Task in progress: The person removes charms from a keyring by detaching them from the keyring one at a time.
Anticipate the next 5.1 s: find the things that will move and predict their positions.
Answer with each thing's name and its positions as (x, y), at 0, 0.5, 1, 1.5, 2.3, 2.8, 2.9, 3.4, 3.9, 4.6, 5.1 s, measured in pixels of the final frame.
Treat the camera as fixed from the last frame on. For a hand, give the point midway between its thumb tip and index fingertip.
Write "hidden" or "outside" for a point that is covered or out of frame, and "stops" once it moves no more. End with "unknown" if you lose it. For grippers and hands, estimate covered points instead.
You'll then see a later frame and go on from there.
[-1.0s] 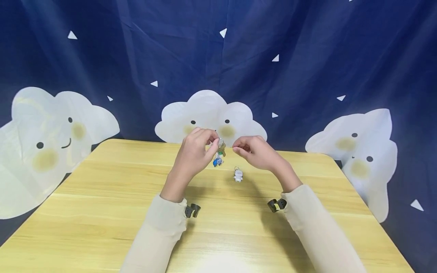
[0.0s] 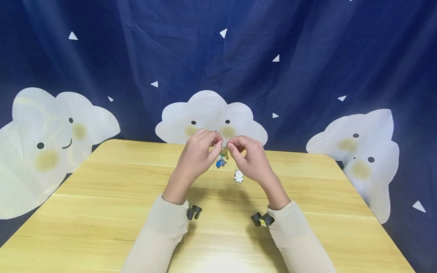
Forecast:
keyring with blue elephant charm and key: (223, 153) (227, 154) (231, 155) (233, 154) (232, 156) (226, 155) stops
green and white charm: (223, 156) (228, 156) (231, 157) (232, 158) (232, 158) (230, 160) (228, 160) (223, 159) (230, 161) (226, 157) (229, 156)
left hand: (219, 142) (223, 144) (227, 146) (229, 145) (227, 148) (224, 144) (223, 144) stops
right hand: (227, 146) (232, 146) (235, 148) (236, 146) (234, 149) (232, 151) (231, 151) stops

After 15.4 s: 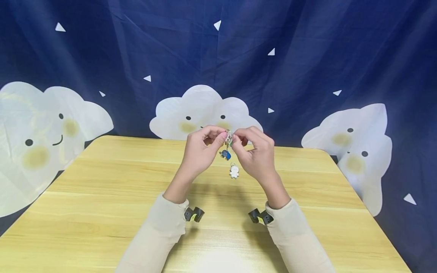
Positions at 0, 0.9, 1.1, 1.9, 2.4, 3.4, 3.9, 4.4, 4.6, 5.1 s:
keyring with blue elephant charm and key: (227, 146) (224, 145) (226, 144) (221, 147) (221, 148) (218, 152) (218, 149) (215, 148) stops
green and white charm: (231, 143) hidden hidden hidden (226, 145) (224, 146) (229, 145) (227, 151) (226, 159) (223, 174)
left hand: (225, 134) (222, 132) (223, 132) (221, 133) (221, 134) (219, 138) (218, 135) (215, 132) stops
right hand: (234, 138) (232, 139) (232, 138) (230, 140) (229, 140) (228, 140) (230, 137) (225, 145) (224, 154) (221, 169)

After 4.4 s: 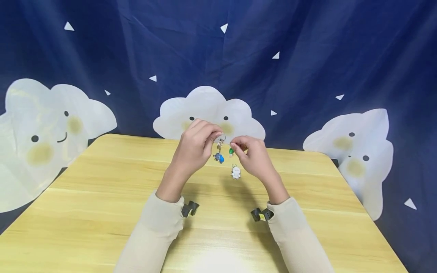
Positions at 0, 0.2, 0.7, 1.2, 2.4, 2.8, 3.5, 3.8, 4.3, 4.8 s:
green and white charm: (231, 152) (230, 160) (226, 174) (223, 169) stops
left hand: (220, 133) (220, 133) (220, 133) (220, 133) (221, 133) (220, 135) (221, 140) stops
right hand: (229, 146) (227, 154) (224, 170) (223, 162) (221, 148) (222, 146) (223, 150) (225, 152) stops

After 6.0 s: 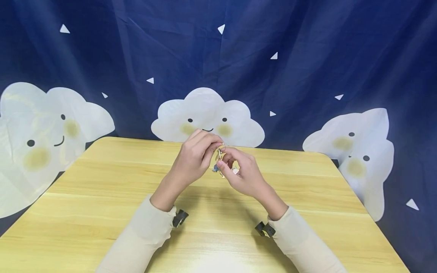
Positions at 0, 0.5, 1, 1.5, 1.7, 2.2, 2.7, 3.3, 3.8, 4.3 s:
keyring with blue elephant charm and key: (218, 156) (219, 155) (223, 153) (227, 155) (228, 155) (228, 155) (228, 154) (227, 155) (230, 155) (235, 158)
left hand: (219, 143) (218, 142) (218, 140) (222, 144) (221, 146) (217, 150) (216, 150) (215, 153) (218, 153) (229, 154)
right hand: (217, 159) (218, 159) (227, 155) (234, 153) (234, 153) (232, 154) (232, 154) (233, 156) (237, 155) (241, 156)

